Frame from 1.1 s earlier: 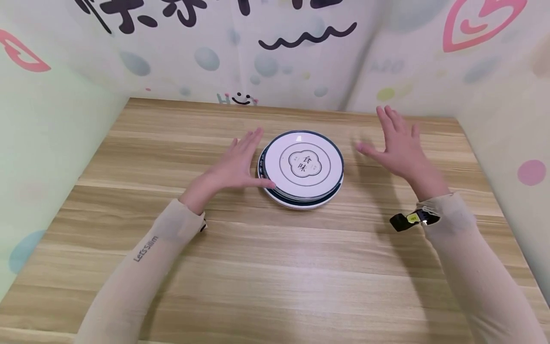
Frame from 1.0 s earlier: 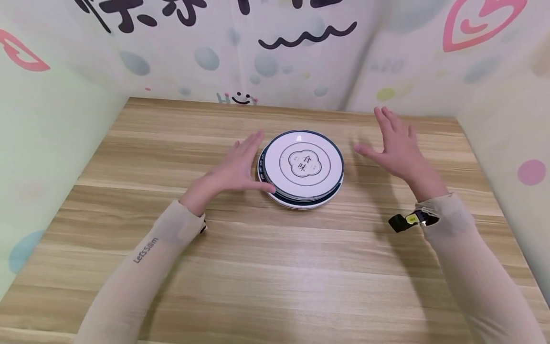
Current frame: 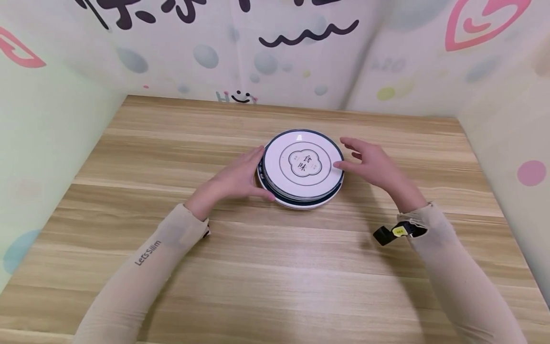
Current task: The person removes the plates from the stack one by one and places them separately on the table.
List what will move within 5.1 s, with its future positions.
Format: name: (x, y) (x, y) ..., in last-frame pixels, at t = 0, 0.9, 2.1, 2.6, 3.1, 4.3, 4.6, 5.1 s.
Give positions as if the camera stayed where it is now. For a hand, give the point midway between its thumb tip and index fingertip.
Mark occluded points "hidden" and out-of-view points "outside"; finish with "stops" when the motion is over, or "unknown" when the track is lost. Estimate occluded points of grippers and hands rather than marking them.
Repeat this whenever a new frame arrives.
white plate with black flower outline: (304, 161) (304, 163) (306, 163) (307, 162) (310, 153) (336, 126) (342, 125) (353, 121)
right hand: (336, 152) (335, 153) (338, 151) (339, 149) (344, 140) (371, 123) (375, 122) (384, 123)

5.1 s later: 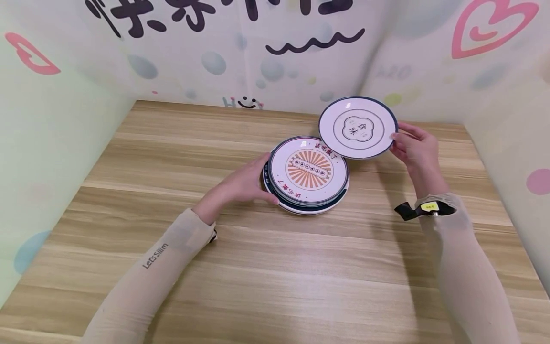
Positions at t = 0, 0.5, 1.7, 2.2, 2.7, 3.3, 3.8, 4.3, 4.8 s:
white plate with black flower outline: (358, 127) (366, 126) (369, 134) stops
right hand: (390, 129) (396, 130) (396, 140) (396, 142) (402, 142) (400, 138) (386, 140) (371, 144) (360, 151)

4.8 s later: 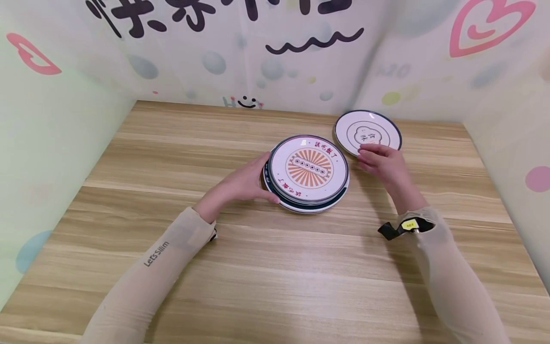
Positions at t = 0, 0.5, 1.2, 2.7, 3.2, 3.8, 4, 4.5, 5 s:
white plate with orange sunburst: (308, 167) (308, 167) (308, 167) (312, 168) (318, 167) (331, 158) (338, 151) (362, 134) (382, 129)
right hand: (359, 149) (353, 153) (345, 156) (343, 158) (349, 156) (365, 147) (374, 143) (399, 131) (418, 131)

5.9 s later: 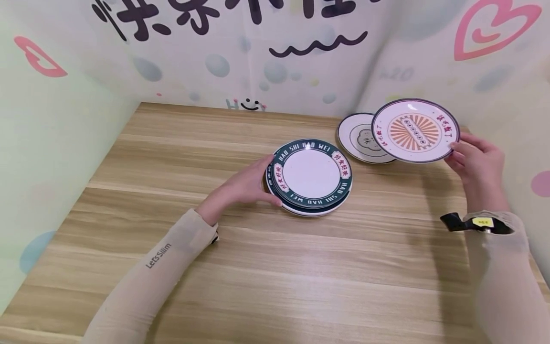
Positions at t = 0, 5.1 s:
white plate with orange sunburst: (415, 131) (442, 144)

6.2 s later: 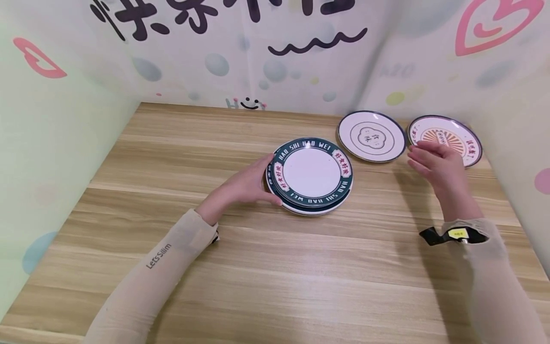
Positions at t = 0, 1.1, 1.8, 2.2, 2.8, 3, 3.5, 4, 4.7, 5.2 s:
plate with green lettered rim: (311, 171) (311, 171) (311, 171) (312, 171) (312, 170) (312, 170) (315, 169) (320, 166) (335, 160) (345, 159)
right hand: (414, 147) (363, 153) (346, 159) (343, 162) (344, 161) (344, 160) (348, 155) (355, 151) (369, 148) (380, 147)

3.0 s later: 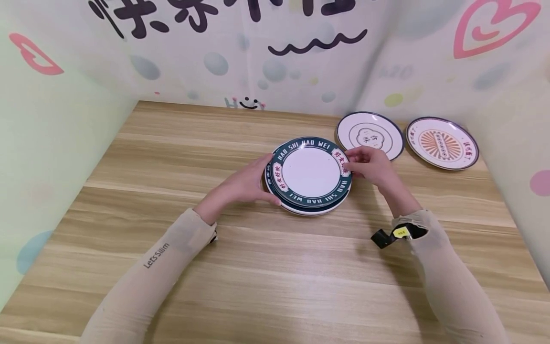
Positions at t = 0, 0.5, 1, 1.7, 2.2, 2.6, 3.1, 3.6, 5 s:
plate with green lettered rim: (311, 170) (314, 169) (320, 166) (334, 160) (344, 159) (353, 160) (362, 160) (373, 160) (404, 168)
right hand: (343, 161) (347, 156) (353, 152) (368, 149) (379, 148) (388, 149) (397, 151) (409, 153) (441, 164)

